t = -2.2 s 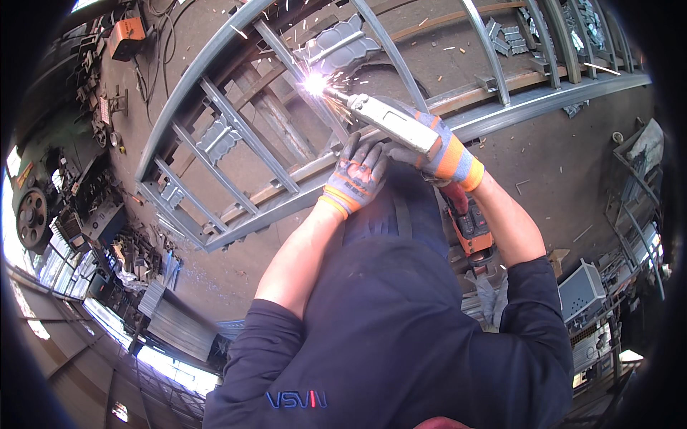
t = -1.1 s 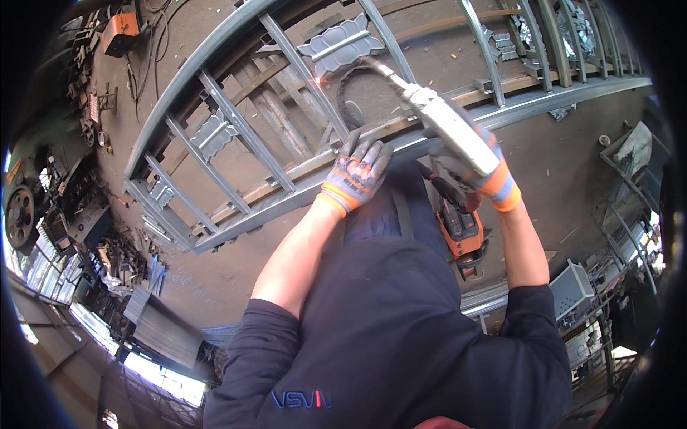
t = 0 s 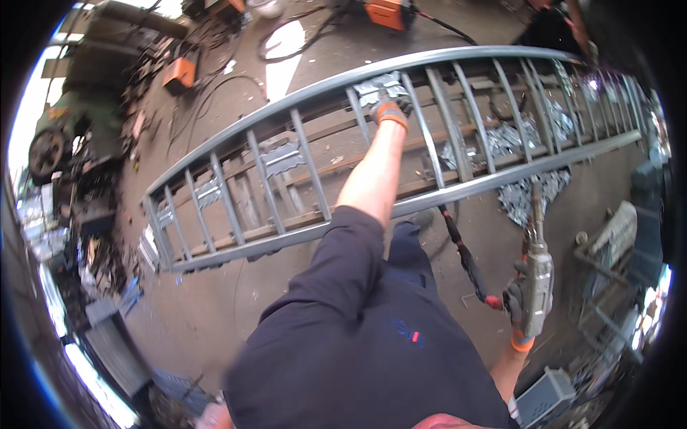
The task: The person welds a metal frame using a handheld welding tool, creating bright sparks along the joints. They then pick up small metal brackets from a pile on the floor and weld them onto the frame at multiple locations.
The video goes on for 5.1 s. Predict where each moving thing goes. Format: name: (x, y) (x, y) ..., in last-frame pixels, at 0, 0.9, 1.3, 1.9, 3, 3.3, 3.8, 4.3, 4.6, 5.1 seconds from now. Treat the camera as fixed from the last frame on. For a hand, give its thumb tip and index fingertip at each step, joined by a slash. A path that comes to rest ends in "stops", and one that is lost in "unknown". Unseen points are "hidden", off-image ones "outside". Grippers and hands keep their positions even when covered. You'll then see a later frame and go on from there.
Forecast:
silver handheld welding gun: (538, 279) (514, 203) (455, 163) (434, 159) (414, 156) (409, 144) (409, 145) (409, 146) (409, 146) (413, 151)
scalloped decorative metal plate: (381, 90) (410, 132) (391, 122) (391, 123) stops
left hand: (378, 88)/(392, 96) (412, 146)/(413, 147) (390, 137)/(393, 137) (394, 144)/(403, 141) (394, 157)/(401, 157) stops
right hand: (534, 287)/(527, 261) (500, 230)/(500, 203) (454, 188)/(448, 161) (434, 179)/(428, 151) (418, 176)/(413, 148) (409, 163)/(404, 134) (409, 163)/(403, 134) (407, 165)/(403, 137) stops

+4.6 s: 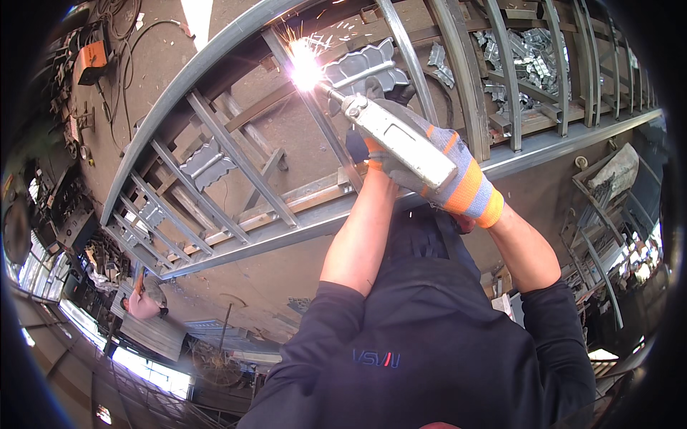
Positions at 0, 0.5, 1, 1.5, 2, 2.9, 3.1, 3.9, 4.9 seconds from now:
silver handheld welding gun: (395, 137) (403, 144) (395, 146) (401, 148) (402, 142) (467, 147) (501, 173) (430, 146) (407, 141)
left hand: (371, 107)/(383, 104) (374, 104)/(386, 100) (378, 104)/(391, 98) (381, 103)/(395, 96) (385, 100)/(399, 90) (397, 86)/(406, 82) (394, 78)/(399, 68) (393, 86)/(411, 83) (400, 93)/(400, 85)
right hand: (395, 173)/(384, 121) (401, 172)/(390, 120) (401, 181)/(385, 135) (398, 179)/(387, 135) (400, 184)/(388, 133) (457, 185)/(458, 154) (479, 197)/(486, 163) (428, 175)/(430, 143) (401, 173)/(404, 157)

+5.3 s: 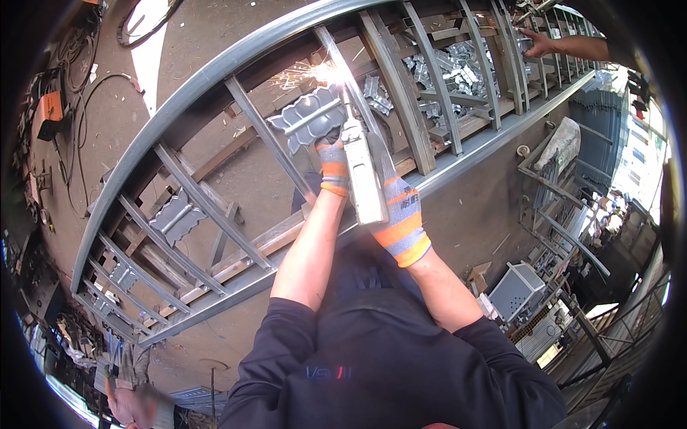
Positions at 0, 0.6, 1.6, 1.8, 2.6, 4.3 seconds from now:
silver handheld welding gun: (363, 168) (364, 168) (389, 198) (388, 205) (370, 203) (379, 220)
left hand: (347, 126)/(346, 119) (348, 126)/(346, 118) (348, 122)/(349, 118) (349, 134)/(355, 126) (354, 184)/(362, 168) (360, 241)/(361, 217)
right hand: (360, 197)/(359, 183) (361, 196)/(360, 180) (383, 219)/(387, 188) (387, 225)/(390, 200) (367, 223)/(377, 202) (376, 242)/(372, 202)

